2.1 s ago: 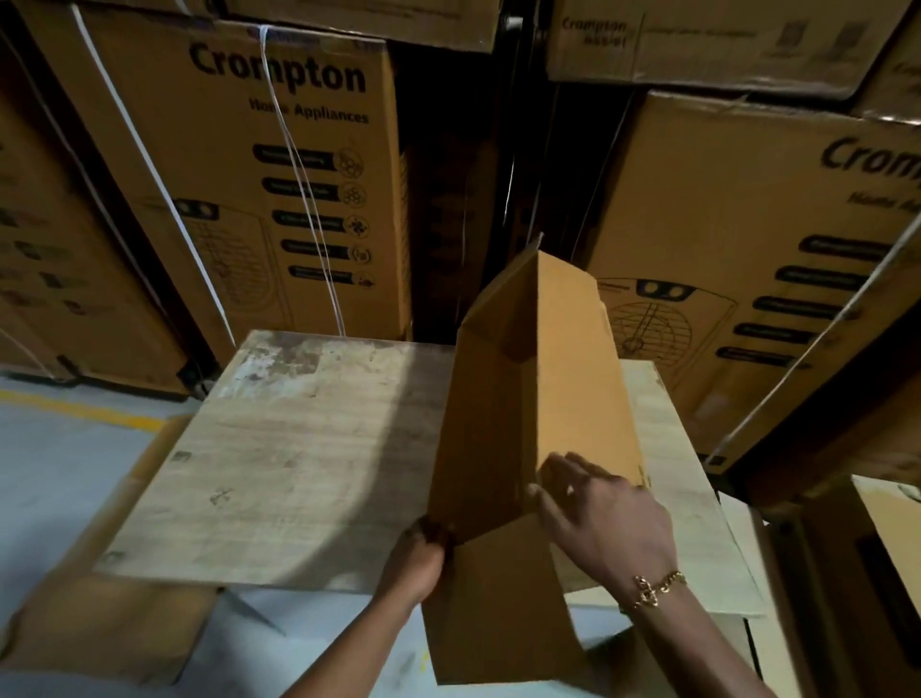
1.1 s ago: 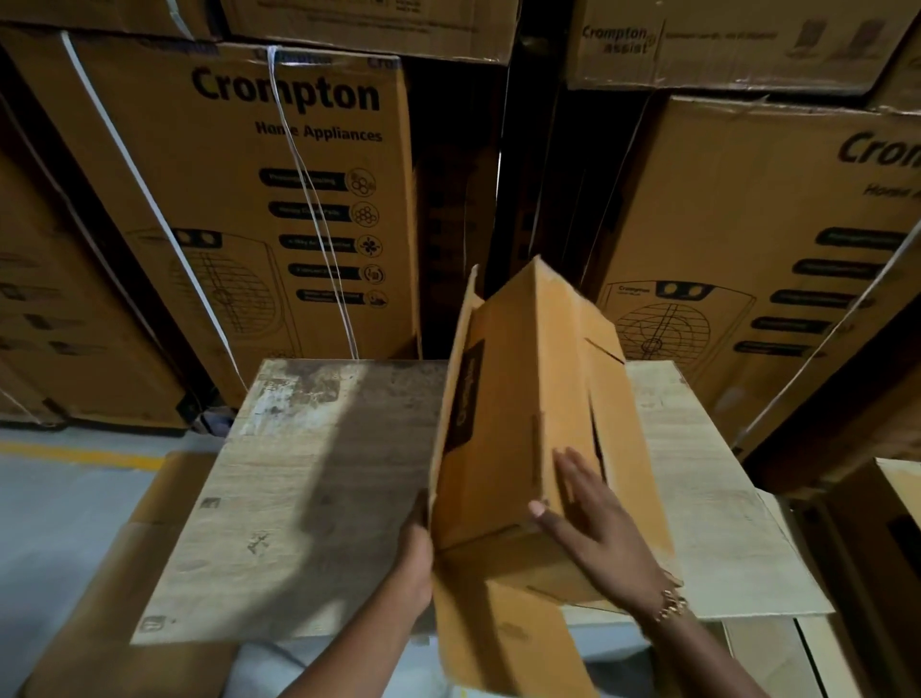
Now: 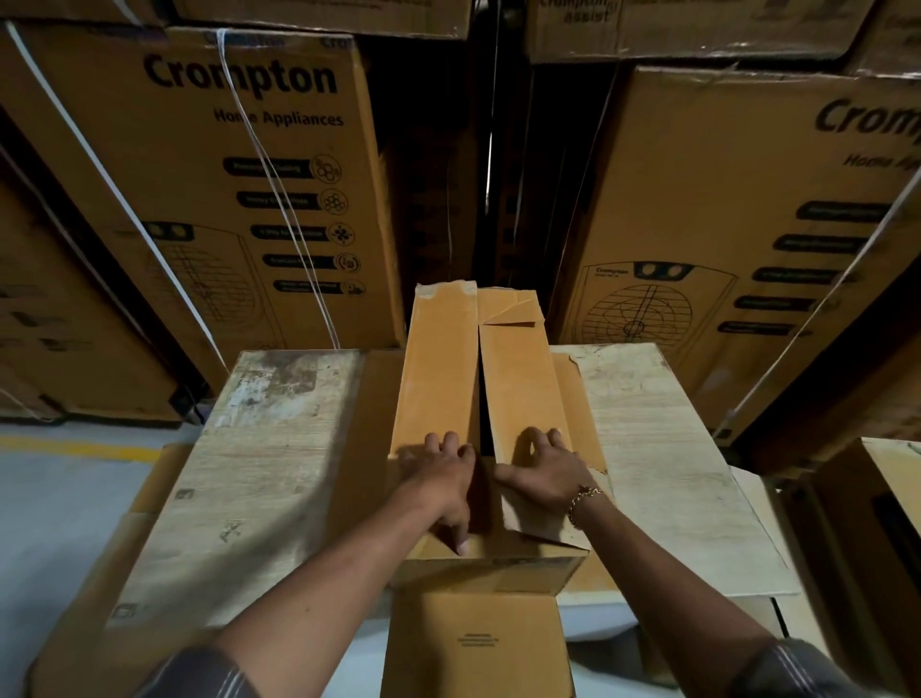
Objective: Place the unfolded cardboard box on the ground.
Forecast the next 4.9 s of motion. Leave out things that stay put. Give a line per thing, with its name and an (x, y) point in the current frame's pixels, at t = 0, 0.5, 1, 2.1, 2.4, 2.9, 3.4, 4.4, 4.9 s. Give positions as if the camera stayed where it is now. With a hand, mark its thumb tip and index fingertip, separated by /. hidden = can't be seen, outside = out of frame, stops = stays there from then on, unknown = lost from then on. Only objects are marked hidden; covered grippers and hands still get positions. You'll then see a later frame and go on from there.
brown Crompton cardboard box: (482, 439) (496, 461) (499, 473) (464, 429) (447, 417) (394, 397) (456, 466) (440, 524) (415, 520)
left hand: (461, 543)/(469, 449) (469, 574)/(453, 480) (478, 611)/(460, 567) (384, 469)/(362, 443) (358, 413)/(358, 462) (447, 461)/(446, 406) (390, 611)/(394, 508) (331, 651)/(298, 649) (283, 611)/(284, 624)
right hand: (487, 468)/(530, 429) (550, 436)/(551, 425) (555, 433)/(539, 428) (574, 515)/(578, 533) (548, 492)/(540, 486) (532, 479)/(520, 495) (606, 531)/(601, 502) (577, 655)/(577, 663) (545, 589)/(556, 609)

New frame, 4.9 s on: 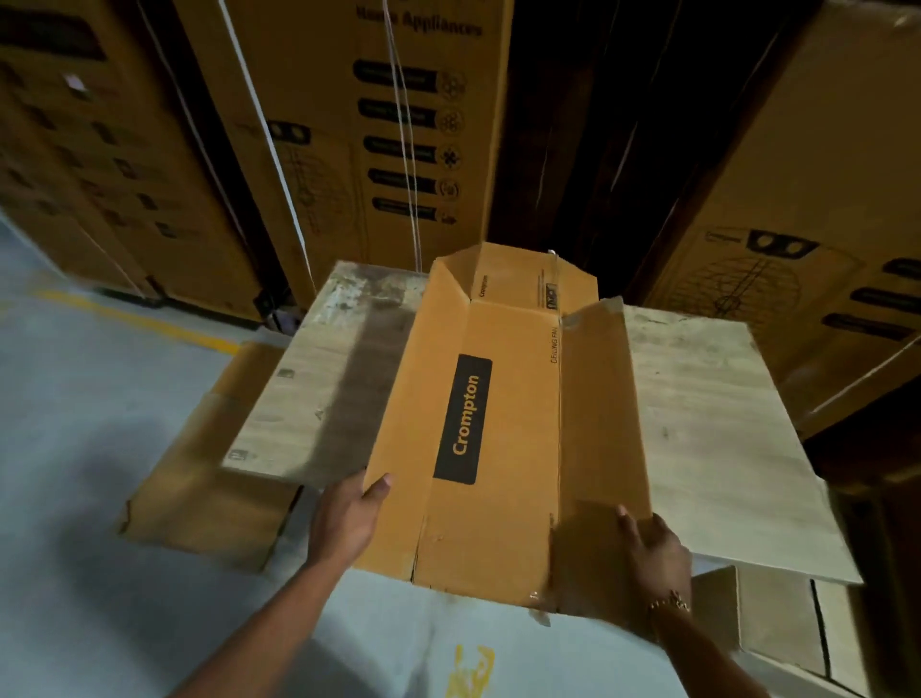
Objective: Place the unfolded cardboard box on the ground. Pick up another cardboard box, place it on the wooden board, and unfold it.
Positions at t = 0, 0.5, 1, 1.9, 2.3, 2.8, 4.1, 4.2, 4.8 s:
brown Crompton cardboard box: (507, 425) (182, 389) (51, 373) (134, 385) (176, 416) (195, 437) (38, 410) stops
left hand: (390, 470)/(379, 487) outside/(14, 481) outside (40, 392)/(38, 406) (97, 426)/(100, 433) (110, 468)/(103, 467) (21, 341)/(80, 305) (73, 361)/(131, 321) (381, 560)/(451, 501)
right hand: (621, 508)/(625, 529) (307, 448)/(325, 464) (168, 402)/(177, 416) (167, 409)/(180, 424) (207, 451)/(218, 455) (217, 483)/(232, 490) (76, 433)/(147, 425) (116, 464)/(188, 462) outside

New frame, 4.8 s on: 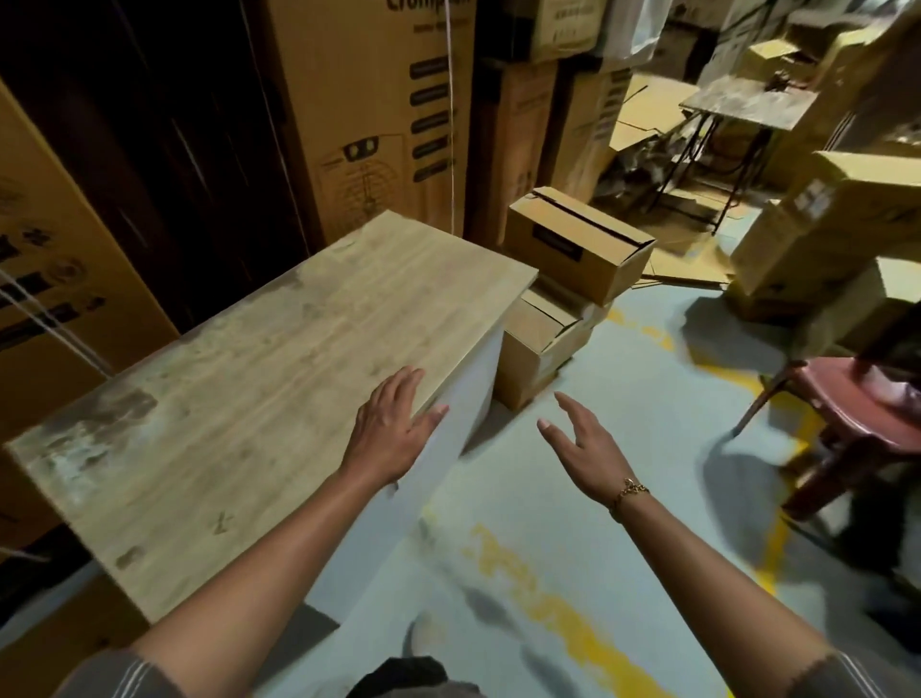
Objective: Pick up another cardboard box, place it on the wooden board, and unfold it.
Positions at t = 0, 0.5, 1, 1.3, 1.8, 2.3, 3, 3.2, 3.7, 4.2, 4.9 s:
tan Mi cardboard box marked 8 BOX: (540, 334) (540, 334) (540, 334) (540, 334) (509, 316) (507, 331) (538, 271) (539, 246) (487, 190) (368, 280) (365, 292)
left hand: (440, 403)/(419, 367) (552, 274)/(534, 267) (569, 238)/(553, 241) (566, 249)/(551, 265) (532, 299)/(516, 315) (519, 310)/(504, 331) (551, 239)/(531, 262) (556, 209)/(533, 236) (523, 161)/(496, 193) (402, 247)/(377, 295) (449, 238)/(387, 254)
right hand: (542, 419)/(556, 392) (610, 300)/(616, 293) (623, 245)/(621, 249) (605, 244)/(602, 253) (556, 274)/(559, 282) (546, 296)/(548, 304) (580, 213)/(580, 225) (590, 182)/(581, 197) (559, 121)/(538, 133) (428, 193)/(410, 202) (411, 223)/(378, 214)

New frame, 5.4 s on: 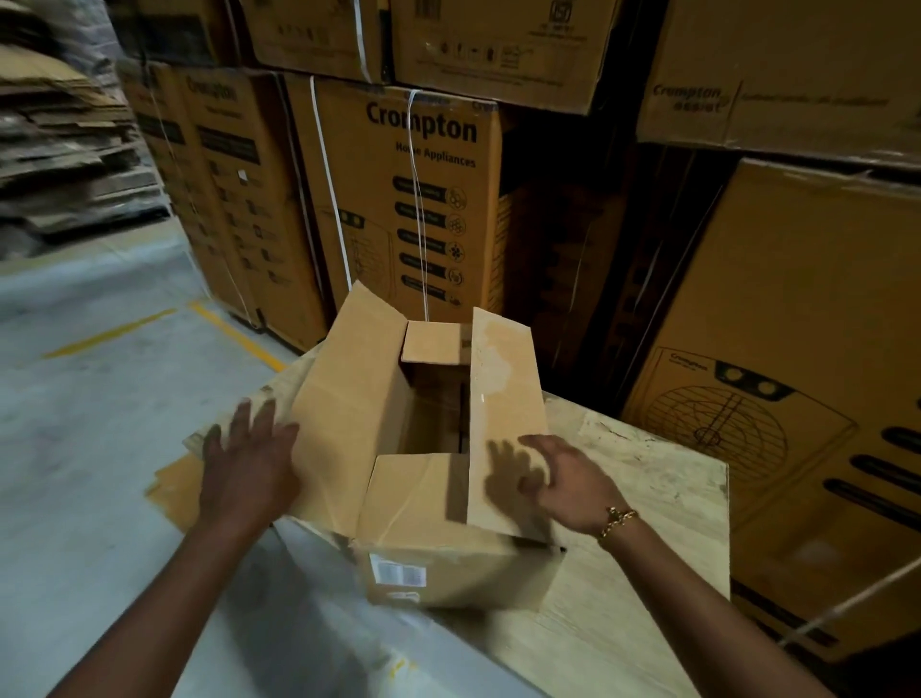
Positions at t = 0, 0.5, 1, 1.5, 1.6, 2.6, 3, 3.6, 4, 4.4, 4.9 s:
tan Mi cardboard box marked 8 BOX: (446, 453) (450, 439) (460, 440) (459, 432) (457, 438) (462, 447) (453, 451) (465, 438) (466, 419) stops
left hand: (294, 467)/(296, 419) (388, 466)/(351, 437) (391, 437)/(383, 437) (391, 425)/(387, 432) (380, 420)/(380, 427) (410, 561)/(363, 462) (405, 530)/(362, 447) (410, 386)/(395, 340) stops
right hand: (517, 481)/(517, 439) (551, 438)/(562, 408) (522, 424)/(533, 464) (532, 430)/(545, 446) (523, 442)/(532, 448) (504, 565)/(559, 465) (494, 564)/(556, 464) (471, 373)/(490, 371) (503, 340)/(512, 309) (506, 338)/(515, 325) (530, 361)/(539, 325)

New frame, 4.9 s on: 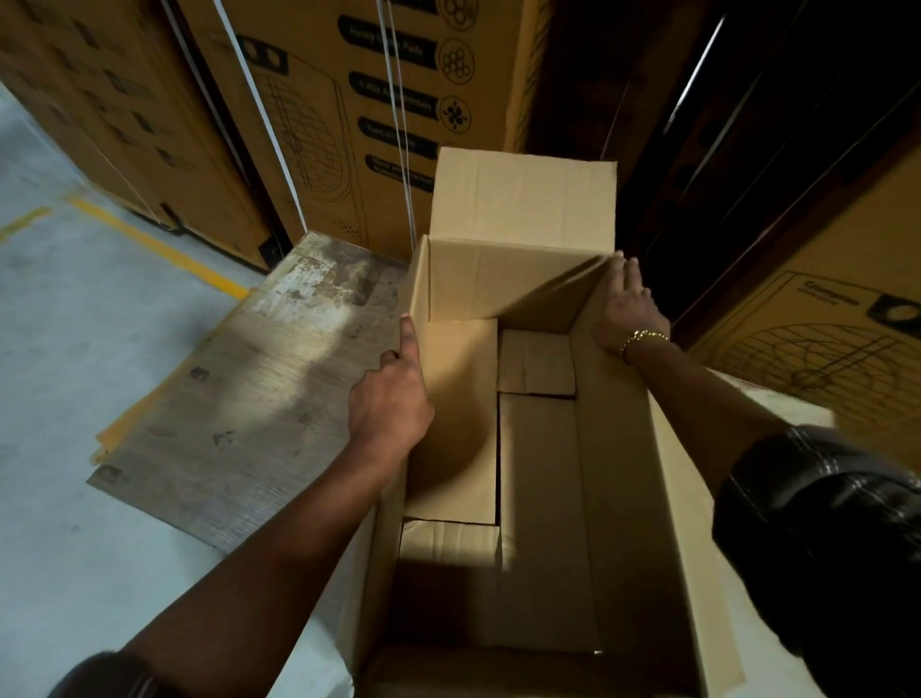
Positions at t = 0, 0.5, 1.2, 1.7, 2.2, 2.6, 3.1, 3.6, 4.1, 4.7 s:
tan Mi cardboard box marked 8 BOX: (525, 439) (524, 490) (710, 600) (622, 488) (510, 466) (572, 474) (511, 479) (497, 487) (517, 483) (528, 530)
left hand: (420, 393)/(400, 311) (419, 525)/(370, 453) (519, 660)/(520, 622) (455, 582)/(449, 591) (436, 493)/(439, 478) (450, 449)/(464, 465) (283, 453)/(336, 481) (409, 555)/(406, 436) (469, 640)/(530, 477) (491, 688)/(524, 500)
right hand: (608, 319)/(620, 256) (647, 562)/(686, 490) outside (510, 616)/(593, 570) (549, 546)/(634, 478) outside/(706, 550) (348, 593)/(441, 484) (476, 587)/(609, 500) (509, 563)/(617, 499) (567, 606)/(624, 507)

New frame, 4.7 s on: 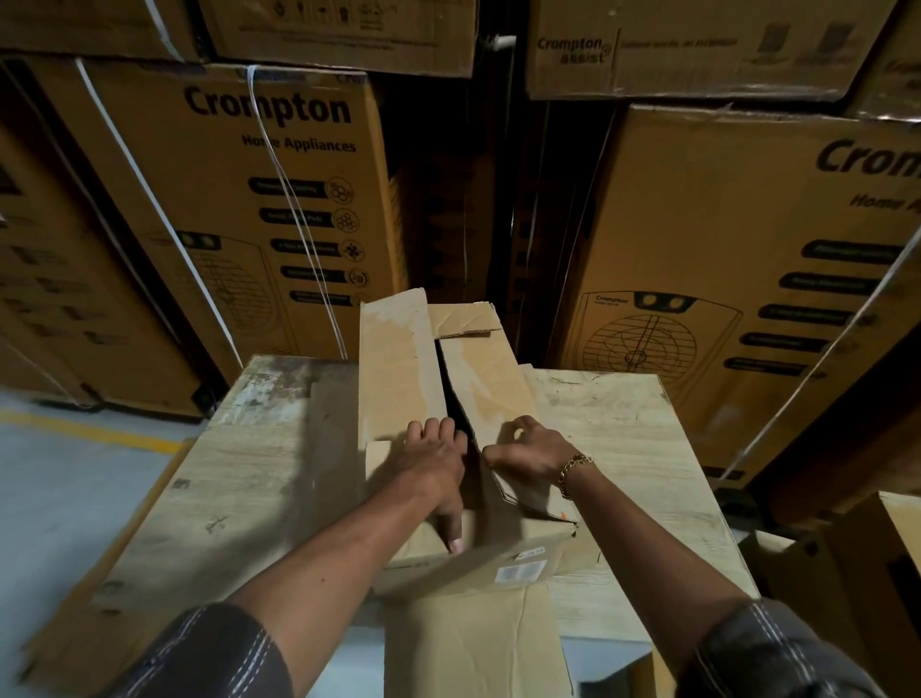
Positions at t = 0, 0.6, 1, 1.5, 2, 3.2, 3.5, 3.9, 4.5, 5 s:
tan Mi cardboard box marked 8 BOX: (458, 446) (466, 460) (474, 460) (455, 464) (450, 456) (383, 372) (392, 384) (405, 399) (424, 435) (441, 444)
left hand: (462, 543)/(454, 439) (462, 543)/(449, 428) (473, 545)/(475, 485) (497, 624)/(467, 547) (470, 578)/(462, 536) (378, 383)/(368, 392) (444, 443)/(445, 399) (415, 506)/(415, 424) (330, 508)/(357, 459) (300, 524)/(333, 483)
right hand: (479, 454)/(512, 426) (493, 435)/(508, 439) (537, 394)/(534, 409) (480, 457)/(502, 449) (490, 465)/(513, 462) (486, 444)/(483, 440) (539, 413)/(504, 429) (571, 431)/(577, 415) (542, 529)/(512, 477) (610, 558)/(563, 502)

